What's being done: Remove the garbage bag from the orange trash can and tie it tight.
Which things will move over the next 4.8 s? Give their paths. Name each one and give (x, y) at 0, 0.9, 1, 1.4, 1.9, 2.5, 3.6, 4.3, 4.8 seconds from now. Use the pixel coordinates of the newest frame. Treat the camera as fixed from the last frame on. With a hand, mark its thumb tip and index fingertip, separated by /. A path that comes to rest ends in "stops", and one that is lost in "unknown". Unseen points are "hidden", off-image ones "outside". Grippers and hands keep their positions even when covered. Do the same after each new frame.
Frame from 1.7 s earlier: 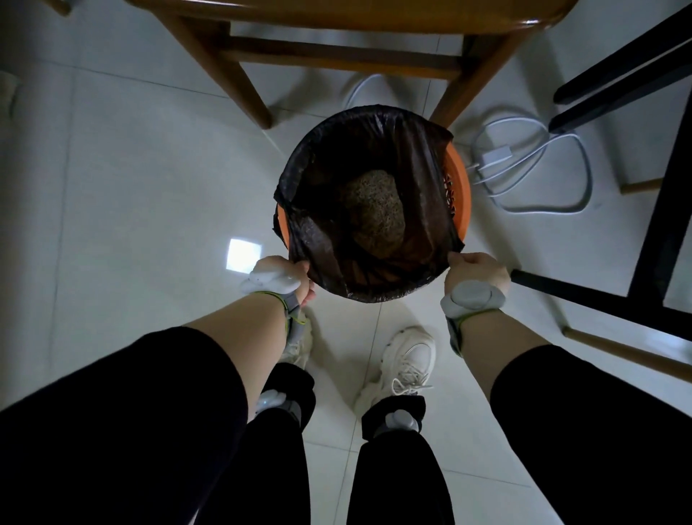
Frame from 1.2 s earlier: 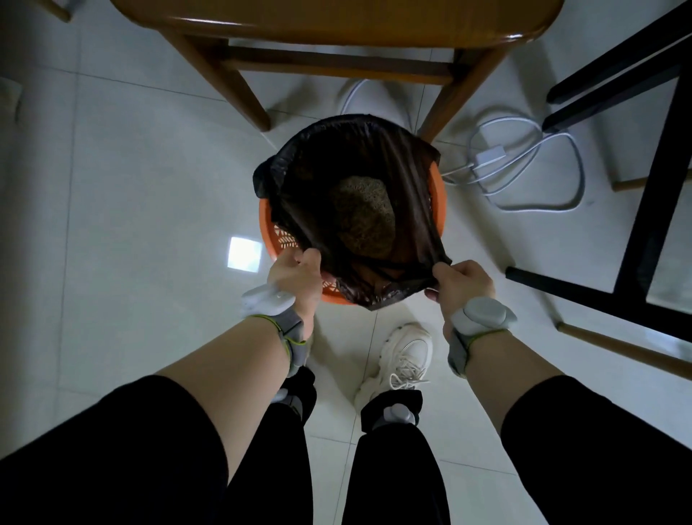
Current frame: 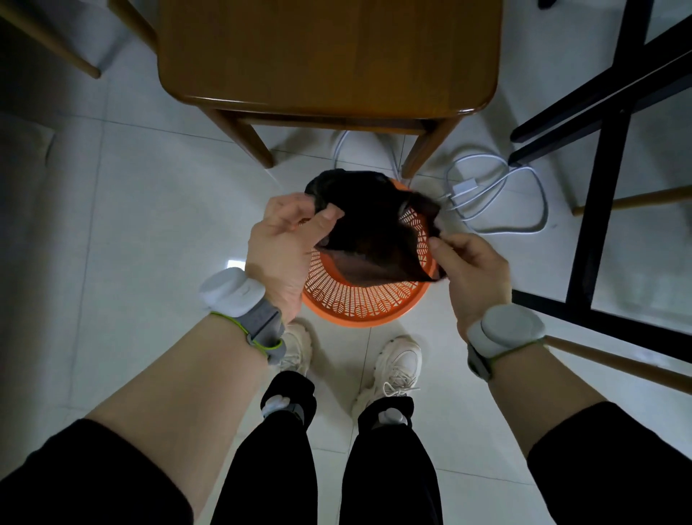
filled black garbage bag: (370, 229) (353, 247) (352, 247) (355, 248) (354, 247) (352, 253) (351, 247) (350, 248) (351, 241)
left hand: (334, 212)/(336, 208) (388, 251)/(386, 276) (381, 251)/(380, 276) (357, 258)/(365, 253) (344, 262)/(354, 259) (301, 263)/(305, 272) (375, 285)/(379, 275) (341, 261)/(355, 255) (360, 272)/(366, 270)
right hand: (432, 240)/(432, 243) (391, 271)/(377, 243) (386, 263)/(379, 253) (383, 274)/(374, 269) (370, 270)/(348, 260) (429, 238)/(418, 237) (364, 283)/(373, 289) (386, 274)/(390, 271) (372, 265)/(366, 256)

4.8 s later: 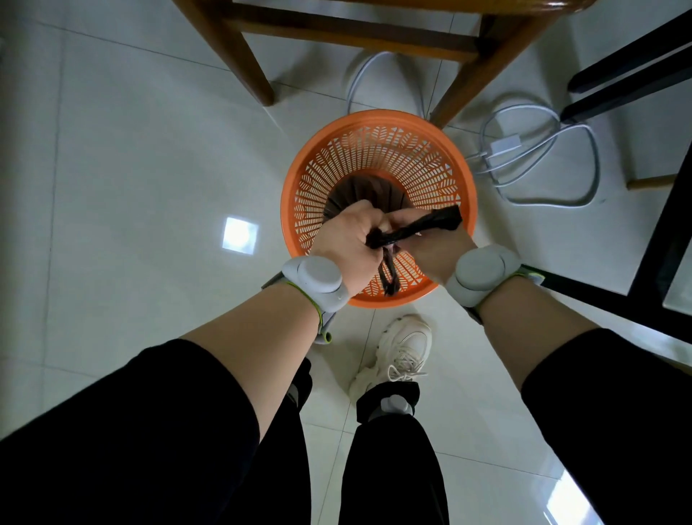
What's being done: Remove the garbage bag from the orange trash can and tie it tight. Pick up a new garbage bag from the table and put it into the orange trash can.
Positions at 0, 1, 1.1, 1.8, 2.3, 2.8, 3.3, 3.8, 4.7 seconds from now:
filled black garbage bag: (370, 200) (362, 216) (356, 214) (204, 173) (237, 212) (260, 233) stops
left hand: (378, 242)/(388, 240) (316, 216)/(310, 211) (241, 184)/(243, 193) outside (56, 184)/(77, 198) outside unknown
right hand: (394, 233)/(385, 221) (368, 205)/(362, 207) (340, 192)/(331, 188) (147, 169)/(139, 153) (168, 202)/(165, 194) (127, 176)/(137, 154) unknown

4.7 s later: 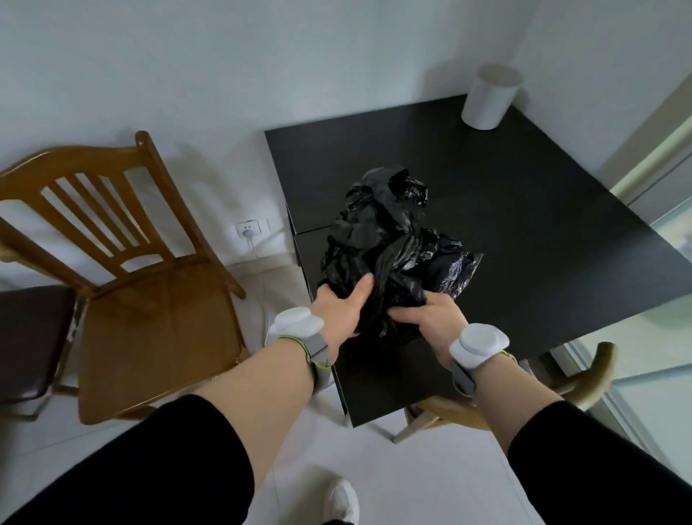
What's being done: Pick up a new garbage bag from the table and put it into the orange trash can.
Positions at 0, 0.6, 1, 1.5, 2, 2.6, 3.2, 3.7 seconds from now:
empty black garbage bag: (378, 249) (260, 316) (178, 399) (146, 459) (208, 444) (217, 444) (220, 425) (227, 428)
left hand: (374, 272)/(347, 284) (234, 350)/(202, 325) (56, 427)/(61, 432) (88, 473)/(99, 476) (184, 454)/(194, 456) (154, 486)/(154, 479) (164, 450)/(165, 427) (172, 481)/(174, 474)
right hand: (386, 314)/(385, 300) (287, 295)/(299, 282) (260, 370)/(267, 355) (203, 432)/(198, 435) (207, 456)/(216, 460) (242, 423)/(250, 423) (244, 384)/(241, 384) (265, 398)/(260, 405)

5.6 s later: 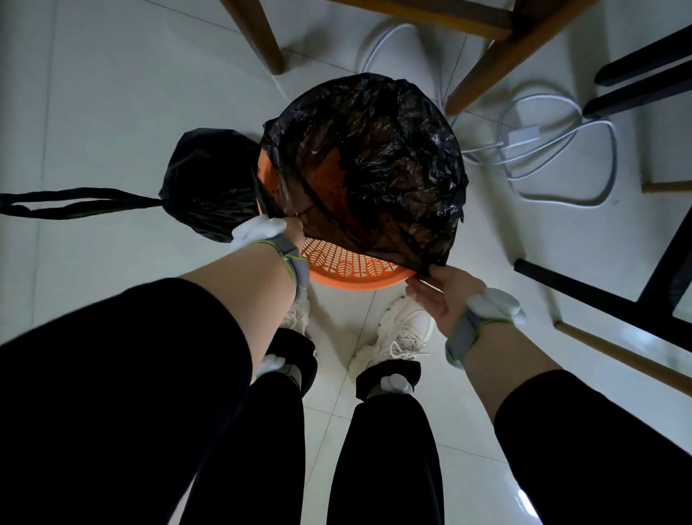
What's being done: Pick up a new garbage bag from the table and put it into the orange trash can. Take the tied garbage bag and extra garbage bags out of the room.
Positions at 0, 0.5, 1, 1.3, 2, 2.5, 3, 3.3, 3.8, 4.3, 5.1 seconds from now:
filled black garbage bag: (213, 183) (213, 183) (213, 183) (213, 183) (207, 181) (198, 188) (21, 215) hidden hidden hidden hidden
empty black garbage bag: (368, 173) (387, 159) (396, 157) (392, 183) stops
right hand: (427, 268)/(420, 267) (416, 268)/(411, 257) (435, 263)/(436, 258) (401, 250)/(405, 240) (294, 224)/(298, 204) (257, 230)/(255, 216) unknown

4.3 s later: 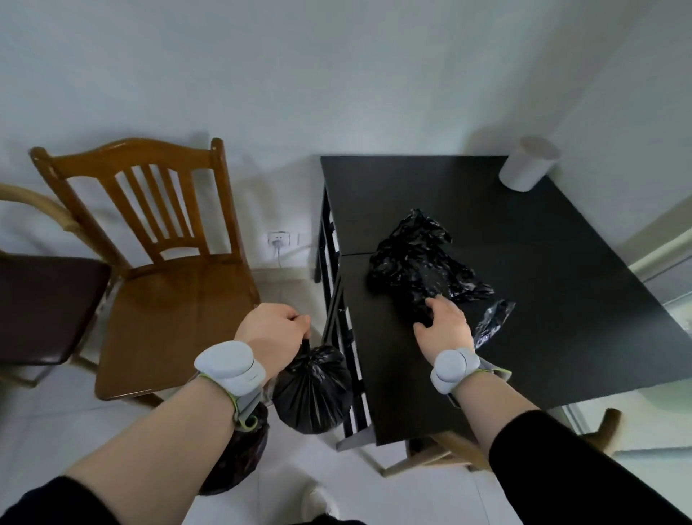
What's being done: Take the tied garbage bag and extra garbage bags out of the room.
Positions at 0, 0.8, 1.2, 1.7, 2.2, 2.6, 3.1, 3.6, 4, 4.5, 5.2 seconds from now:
filled black garbage bag: (313, 388) (319, 356) (280, 400) outside hidden hidden hidden hidden hidden hidden hidden
bunch of spare black garbage bags: (427, 273) (411, 289) (323, 327) outside hidden hidden hidden hidden hidden hidden hidden
left hand: (303, 313)/(307, 337) (307, 298)/(314, 319) (226, 341)/(235, 368) outside unknown
right hand: (419, 320)/(428, 296) (406, 319)/(411, 314) (318, 340)/(323, 325) outside unknown

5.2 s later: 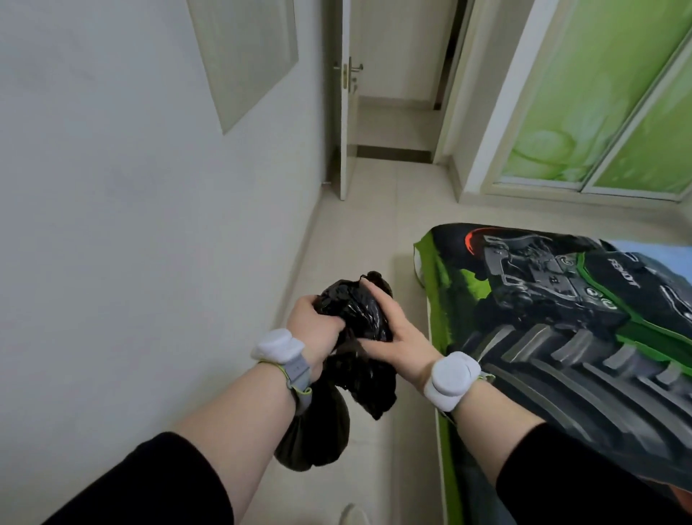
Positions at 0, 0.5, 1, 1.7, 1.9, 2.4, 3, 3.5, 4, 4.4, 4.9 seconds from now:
filled black garbage bag: (314, 428) (339, 245) (342, 190) (376, 132) (376, 123) (380, 101) (394, 78) (404, 67) (408, 55) (408, 45) (423, 37)
bunch of spare black garbage bags: (359, 336) (365, 207) (376, 157) (389, 114) (394, 107) (410, 91) (413, 72) (422, 61) (421, 57) (424, 50) (436, 43)
left hand: (338, 322)/(339, 303) (358, 200)/(356, 195) (364, 157)/(363, 147) (384, 110)/(382, 110) (386, 99)/(383, 101) (392, 81)/(389, 81) (399, 65)/(399, 64) (410, 55)/(409, 55) (410, 43)/(409, 43) (416, 35)/(416, 37) (427, 29)/(427, 29)
right hand: (349, 345)/(359, 281) (360, 204)/(368, 176) (371, 150)/(381, 136) (386, 115)/(392, 108) (392, 106)/(398, 98) (407, 87)/(413, 84) (411, 68)/(418, 67) (420, 59)/(426, 57) (420, 53)/(425, 51) (423, 46)/(429, 46) (435, 41)/(440, 41)

